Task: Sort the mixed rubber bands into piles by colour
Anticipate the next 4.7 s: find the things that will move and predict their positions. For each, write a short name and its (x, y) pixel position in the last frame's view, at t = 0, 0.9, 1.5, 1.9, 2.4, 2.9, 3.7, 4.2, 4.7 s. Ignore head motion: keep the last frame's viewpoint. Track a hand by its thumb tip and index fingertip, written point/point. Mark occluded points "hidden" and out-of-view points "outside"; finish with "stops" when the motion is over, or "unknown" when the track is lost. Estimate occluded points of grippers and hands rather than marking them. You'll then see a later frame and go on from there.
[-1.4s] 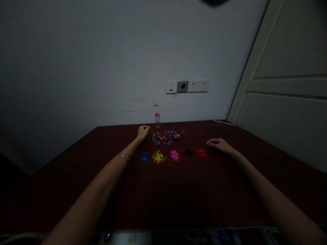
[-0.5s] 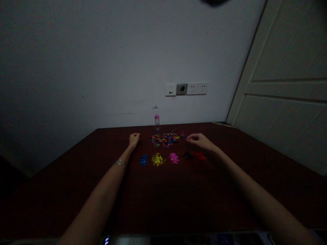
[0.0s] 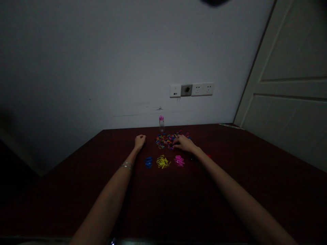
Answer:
pink rubber band: hidden (173, 147) (174, 148) (179, 156) hidden hidden hidden hidden hidden
left hand: (145, 136)/(146, 138) (145, 137)/(146, 138) (145, 137)/(147, 138) (145, 137)/(147, 139) (147, 138)/(148, 139) (149, 135)/(150, 137) (158, 148)/(159, 148) stops
right hand: (174, 147)/(173, 145) (173, 147)/(173, 147) (176, 147)/(176, 148) (180, 157)/(179, 157) (200, 145)/(198, 145) (207, 147)/(205, 146) stops

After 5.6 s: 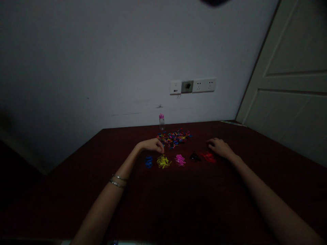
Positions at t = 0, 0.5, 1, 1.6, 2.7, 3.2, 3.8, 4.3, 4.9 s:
blue rubber band: hidden hidden hidden (171, 147) (152, 155) hidden hidden hidden hidden
left hand: (161, 153)/(163, 153) (146, 138)/(145, 140) (147, 140)/(145, 142) (147, 140)/(146, 142) (147, 140)/(146, 142) (150, 142)/(150, 143) (164, 148)/(164, 144) (164, 147)/(164, 146) (161, 143)/(162, 140)
right hand: (209, 145)/(206, 143) (209, 145)/(207, 143) (202, 143)/(199, 140) (174, 147)/(172, 147) (155, 156)/(152, 154) (204, 140)/(201, 140) (218, 143)/(215, 143) stops

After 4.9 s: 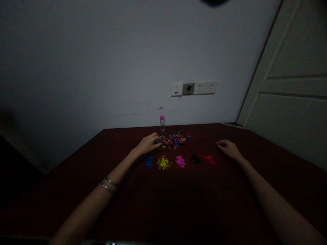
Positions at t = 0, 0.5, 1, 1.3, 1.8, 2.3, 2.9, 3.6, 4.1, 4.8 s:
blue rubber band: (162, 144) (149, 156) hidden hidden hidden hidden hidden hidden hidden hidden
yellow rubber band: hidden hidden hidden hidden hidden hidden hidden (163, 145) (165, 143) (161, 161)
left hand: (161, 144)/(162, 141) (148, 157)/(149, 154) (147, 171)/(154, 150) (148, 169)/(152, 146) (146, 143)/(144, 137) (147, 142)/(146, 139) (147, 142)/(146, 139) unknown
right hand: (218, 146)/(216, 145) (218, 146)/(216, 145) (218, 146)/(216, 145) (218, 146)/(216, 145) (218, 145)/(216, 145) (218, 145)/(216, 144) (175, 145)/(172, 144) (166, 147)/(163, 146) (166, 143)/(164, 143) (166, 163)/(160, 161)

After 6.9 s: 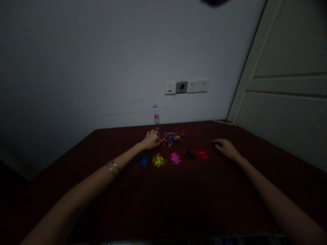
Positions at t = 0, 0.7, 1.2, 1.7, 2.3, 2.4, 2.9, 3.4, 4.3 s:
left hand: (159, 143)/(159, 145) (159, 149)/(159, 150) (144, 139)/(141, 136) stops
right hand: (216, 145)/(211, 143) (215, 145)/(211, 144) (215, 145)/(211, 144) (215, 145)/(211, 143) (214, 145)/(210, 143) (213, 145)/(209, 143) (192, 138)/(190, 136) (189, 136)/(187, 135) (158, 143)/(158, 144)

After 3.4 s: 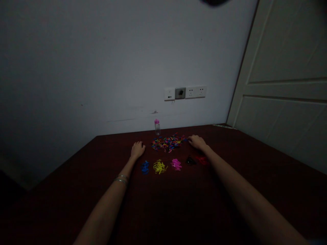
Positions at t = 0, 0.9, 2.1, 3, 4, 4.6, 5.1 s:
blue rubber band: hidden hidden hidden (152, 147) (147, 156) hidden hidden
left hand: (144, 145)/(143, 144) (144, 145)/(143, 144) (148, 147)/(148, 146) (152, 146)/(152, 147) (148, 154)/(147, 155) (146, 145)/(146, 141) (146, 145)/(146, 145)
right hand: (189, 141)/(187, 140) (159, 149)/(159, 149) (192, 143)/(189, 144) (193, 147)/(190, 147) (191, 148)/(188, 148) (190, 149)/(187, 149) (188, 149)/(184, 149)

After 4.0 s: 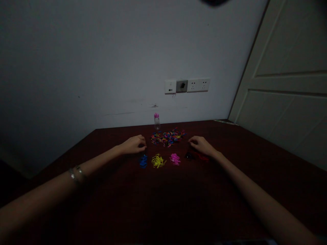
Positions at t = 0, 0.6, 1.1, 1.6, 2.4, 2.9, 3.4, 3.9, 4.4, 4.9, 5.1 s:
red rubber band: hidden hidden hidden hidden (183, 138) (183, 135) (204, 149) hidden hidden hidden hidden
left hand: (146, 148)/(145, 149) (144, 139)/(145, 135) (144, 140)/(145, 139) (145, 140)/(145, 139) (145, 140)/(145, 139) (144, 140)/(145, 139) (144, 140)/(145, 139) (144, 140)/(145, 138) (159, 144)/(158, 143) (164, 145)/(164, 146) (163, 145)/(164, 146)
right hand: (191, 143)/(188, 143) (190, 144)/(187, 144) (187, 144)/(184, 144) (181, 142)/(179, 141) (183, 140)/(183, 140) (185, 137)/(185, 137) (207, 150)/(206, 150) (211, 148)/(208, 146) stops

